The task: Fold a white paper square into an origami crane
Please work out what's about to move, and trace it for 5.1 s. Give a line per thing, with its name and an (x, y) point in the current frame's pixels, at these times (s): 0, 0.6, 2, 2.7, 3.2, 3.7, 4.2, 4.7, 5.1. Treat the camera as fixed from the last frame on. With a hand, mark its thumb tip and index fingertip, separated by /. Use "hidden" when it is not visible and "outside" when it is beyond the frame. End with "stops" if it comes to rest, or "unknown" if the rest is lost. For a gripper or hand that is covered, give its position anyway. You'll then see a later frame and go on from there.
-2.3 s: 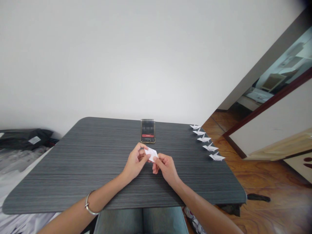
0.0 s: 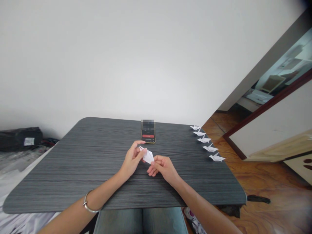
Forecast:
left hand: (147, 150)/(146, 144) (146, 149)/(144, 142) (151, 160)/(151, 158) (152, 161)/(151, 157) (152, 158)/(150, 159) (150, 155)/(149, 158) stops
right hand: (150, 162)/(151, 165) (152, 159)/(152, 160) (155, 161)/(155, 159) (156, 160)/(157, 160) (155, 161)/(157, 161) (155, 158)/(156, 160) stops

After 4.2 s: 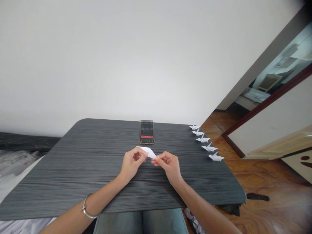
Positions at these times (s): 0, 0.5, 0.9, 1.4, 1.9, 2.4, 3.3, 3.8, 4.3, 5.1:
partly folded white origami paper: (149, 152) (148, 152) (148, 152) (148, 152) (148, 152) (150, 154) (151, 155) (152, 155) (152, 157) (152, 158)
left hand: (149, 155)/(146, 158) (148, 155)/(146, 158) (148, 154)/(146, 158) (147, 154)/(145, 157) (146, 154)/(144, 156) (150, 158)/(148, 154) (152, 159)/(149, 161) (151, 156)/(148, 157) (151, 157)/(149, 156) (151, 161)/(150, 156)
right hand: (155, 158)/(156, 160) (154, 158)/(154, 160) (154, 158)/(154, 161) (157, 155)/(154, 161) (155, 157)/(154, 161) (153, 157)/(154, 163) (152, 158)/(154, 164) (152, 159)/(154, 164) (152, 158)/(155, 165) (150, 162)/(153, 165)

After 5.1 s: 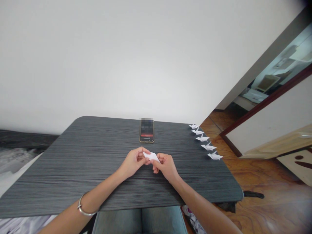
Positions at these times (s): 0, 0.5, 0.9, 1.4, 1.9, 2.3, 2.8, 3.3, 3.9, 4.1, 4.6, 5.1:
partly folded white origami paper: (152, 157) (152, 157) (150, 157) (148, 154) (148, 152) (149, 155) (150, 159) stops
left hand: (151, 159)/(150, 155) (150, 158)/(151, 155) (149, 160)/(147, 155) (146, 155)/(144, 150) (145, 152)/(145, 147) (146, 151)/(146, 146) (151, 159)/(152, 158) (151, 158)/(151, 158) (149, 157)/(150, 158) (148, 157)/(150, 159) (149, 158)/(151, 160) (151, 158)/(150, 158)
right hand: (150, 161)/(153, 164) (151, 162)/(153, 164) (150, 162)/(151, 164) (154, 159)/(150, 149) (158, 157)/(153, 148) (153, 158)/(152, 156) (153, 159)/(154, 158) (155, 157)/(156, 158) (157, 156)/(158, 156) (158, 153)/(155, 155) (154, 159)/(153, 161) (153, 158)/(152, 160)

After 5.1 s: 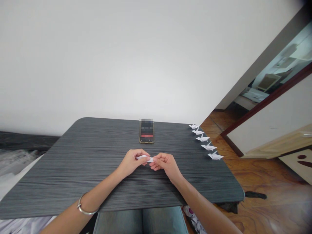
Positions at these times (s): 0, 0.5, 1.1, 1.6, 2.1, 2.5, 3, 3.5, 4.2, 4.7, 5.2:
right hand: (153, 158)/(152, 160) (152, 160)/(151, 161) (152, 159)/(151, 160) (155, 156)/(155, 159) (159, 152)/(155, 158) (155, 156)/(155, 158) (155, 157)/(154, 158) (153, 159)/(154, 163) stops

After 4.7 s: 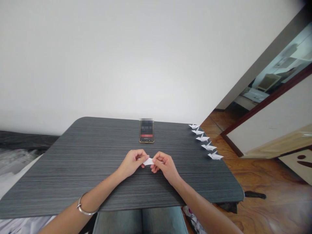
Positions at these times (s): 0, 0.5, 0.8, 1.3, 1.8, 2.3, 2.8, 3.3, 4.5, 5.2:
partly folded white origami paper: (149, 162) (148, 162) (149, 162) (147, 158) (146, 155) (151, 156) (153, 157) (153, 157) (150, 160) (152, 161)
left hand: (151, 157)/(147, 162) (150, 155)/(149, 163) (151, 159)/(149, 163) (147, 153)/(144, 159) (144, 151)/(142, 157) (147, 153)/(149, 157) (149, 155)/(148, 157) (150, 157)/(151, 156) (154, 160)/(149, 155) (153, 163)/(152, 160)
right hand: (152, 159)/(153, 162) (151, 160)/(153, 163) (151, 160)/(152, 163) (155, 158)/(156, 162) (160, 153)/(157, 154) (157, 154)/(157, 160) (151, 162)/(150, 160) (153, 159)/(150, 160) (152, 161)/(153, 159) (153, 160)/(154, 160)

